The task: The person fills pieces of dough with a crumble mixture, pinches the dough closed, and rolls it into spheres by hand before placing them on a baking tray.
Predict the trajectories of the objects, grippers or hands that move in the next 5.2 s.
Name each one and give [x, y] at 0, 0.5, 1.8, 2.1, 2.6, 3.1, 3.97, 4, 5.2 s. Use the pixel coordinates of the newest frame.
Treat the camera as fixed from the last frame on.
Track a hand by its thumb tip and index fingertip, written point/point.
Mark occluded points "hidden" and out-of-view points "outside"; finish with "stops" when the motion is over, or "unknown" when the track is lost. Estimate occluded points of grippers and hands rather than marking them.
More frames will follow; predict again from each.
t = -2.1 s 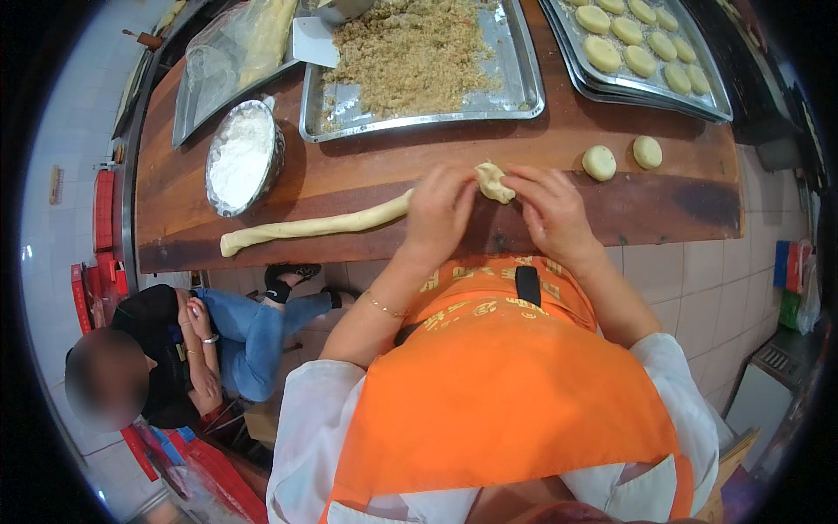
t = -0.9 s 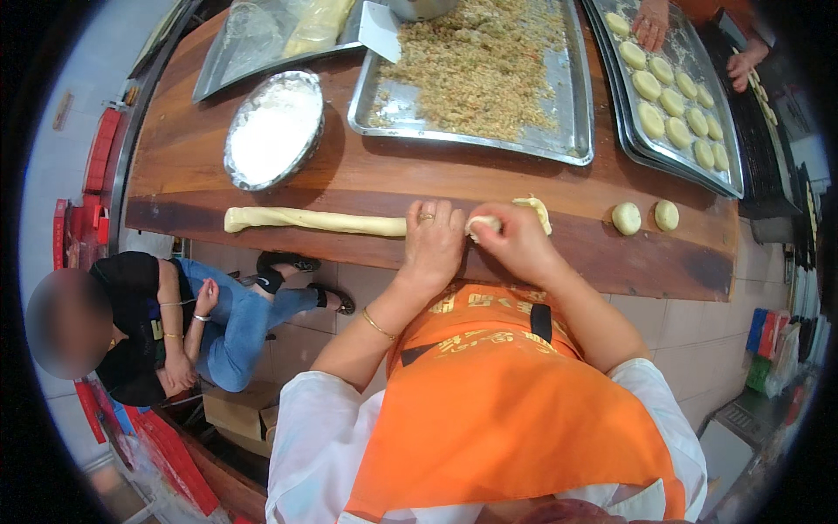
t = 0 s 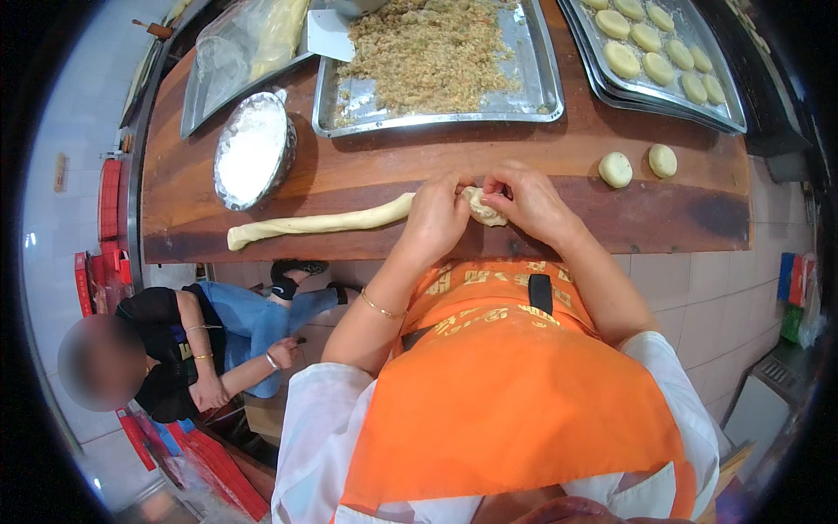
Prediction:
dough piece for a filled bun: [486, 207] hidden [493, 210] [494, 207] [517, 180] [457, 170] [445, 148] [448, 148] [444, 87]
left hand: [460, 190]/[463, 178] [541, 214]/[552, 158] [475, 190]/[476, 175] [486, 194]/[487, 181] [501, 184]/[504, 174] [445, 169]/[453, 151] [441, 140]/[455, 120] [442, 140]/[455, 120] [440, 83]/[450, 76]
right hand: [490, 193]/[493, 187] [573, 150]/[566, 136] [576, 183]/[570, 174] [576, 180]/[569, 174] [571, 175]/[564, 168] [457, 83]/[456, 46] [478, 13]/[488, 27] [477, 12]/[488, 27] [482, 25]/[478, 25]

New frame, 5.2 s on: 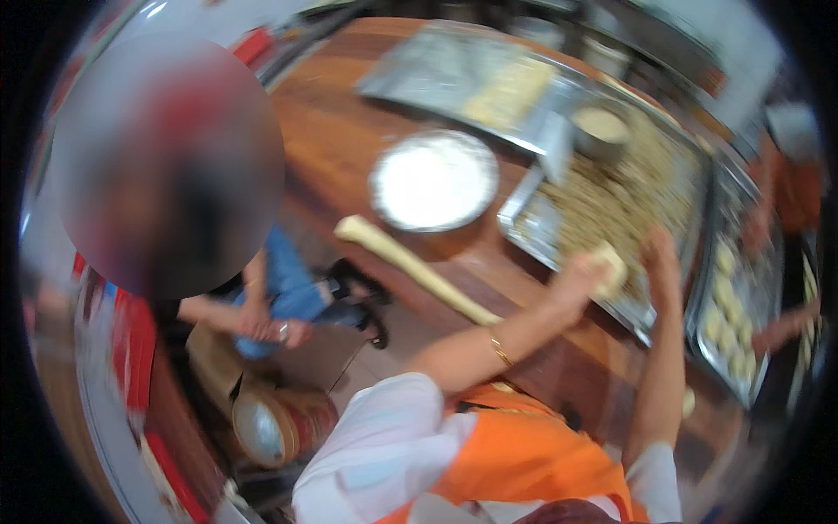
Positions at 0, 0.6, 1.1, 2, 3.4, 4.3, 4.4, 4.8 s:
dough piece for a filled bun: [606, 270] [615, 245] [614, 245] [585, 253] [597, 243] [600, 264] [605, 263] [612, 285]
left hand: [606, 265]/[612, 263] [613, 237]/[623, 236] [611, 237]/[616, 227] [570, 221]/[585, 228] [583, 215]/[601, 219] [597, 235]/[610, 245] [595, 235]/[610, 244] [602, 254]/[624, 264]
right hand: [652, 236]/[647, 230] [619, 260]/[627, 243] [613, 265]/[624, 247] [619, 261]/[633, 243] [601, 246]/[612, 214] [605, 266]/[601, 232] [609, 265]/[604, 232] [589, 297]/[608, 248]

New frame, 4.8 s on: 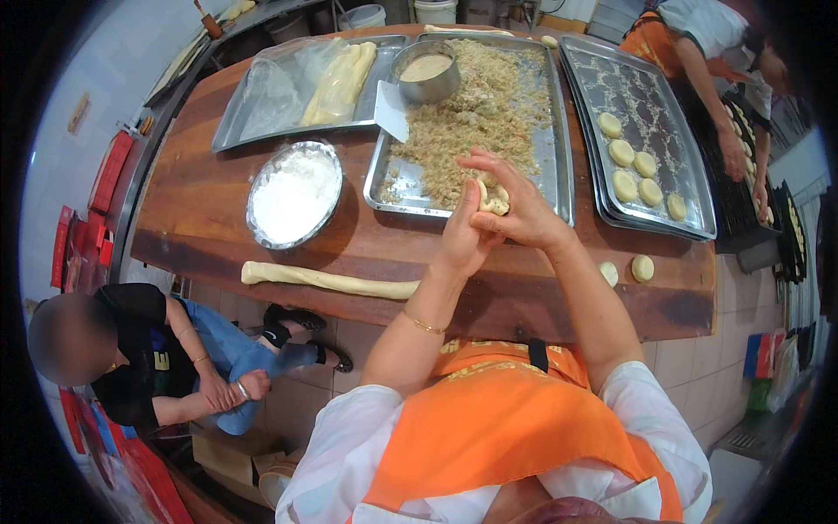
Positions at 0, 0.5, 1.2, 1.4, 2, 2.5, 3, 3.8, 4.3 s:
dough piece for a filled bun: [491, 196] [497, 215] [539, 245] [540, 248] [535, 234] [522, 240] [520, 249] [528, 253] [513, 252]
left hand: [464, 174]/[496, 173] [473, 203]/[499, 208] [507, 239]/[528, 234] [516, 237]/[532, 233] [510, 230]/[521, 221] [500, 236]/[520, 221] [510, 248]/[527, 224] [534, 263]/[536, 229] [496, 242]/[509, 237]
right hand: [471, 217]/[468, 166] [475, 215]/[468, 176] [523, 251]/[499, 195] [527, 249]/[499, 235] [527, 224]/[493, 208] [532, 224]/[496, 205] [546, 227]/[499, 218] [560, 226]/[509, 233] [504, 236]/[513, 230]

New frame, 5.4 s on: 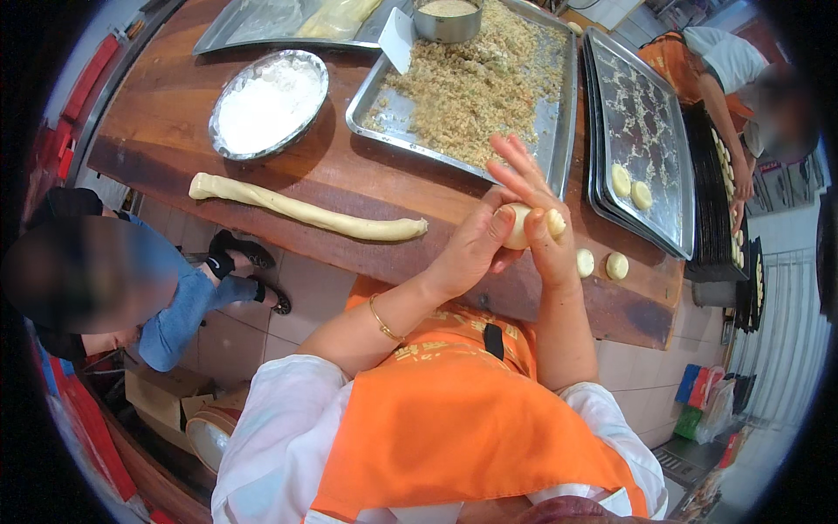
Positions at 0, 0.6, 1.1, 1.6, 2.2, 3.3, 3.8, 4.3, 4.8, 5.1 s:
dough piece for a filled bun: [522, 225] [525, 229] [511, 217] [504, 215] [502, 216] [510, 249] [489, 256] [487, 254] stops
small dough scrap: hidden hidden hidden [543, 207] [541, 215] [539, 242] [530, 261] [523, 276] stops
left hand: [505, 207]/[525, 200] [526, 231]/[532, 210] [495, 198]/[518, 202] [486, 199]/[513, 197] [477, 193]/[510, 202] [522, 271]/[531, 237] [497, 268]/[507, 241] [525, 235]/[523, 205] [511, 232]/[519, 204] [490, 268]/[505, 217]
right hand: [548, 200]/[484, 183] [560, 202]/[495, 209] [523, 203]/[535, 199] [530, 212]/[536, 203] [530, 219]/[535, 211] [534, 251]/[535, 242] [523, 269]/[520, 250] [542, 267]/[547, 254] [548, 266]/[550, 254] [540, 273]/[541, 264]

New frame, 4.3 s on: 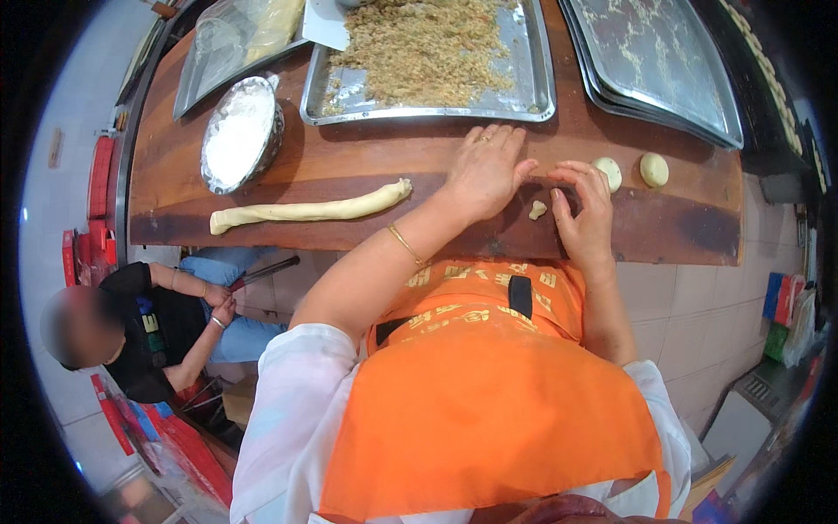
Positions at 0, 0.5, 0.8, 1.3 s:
left hand: [531, 161]/[520, 129] [518, 162]/[517, 129] [504, 208]/[501, 148] [491, 188]/[488, 158]
right hand: [558, 193]/[558, 177] [565, 190]/[562, 176] [558, 201]/[554, 191] [528, 203]/[529, 175]

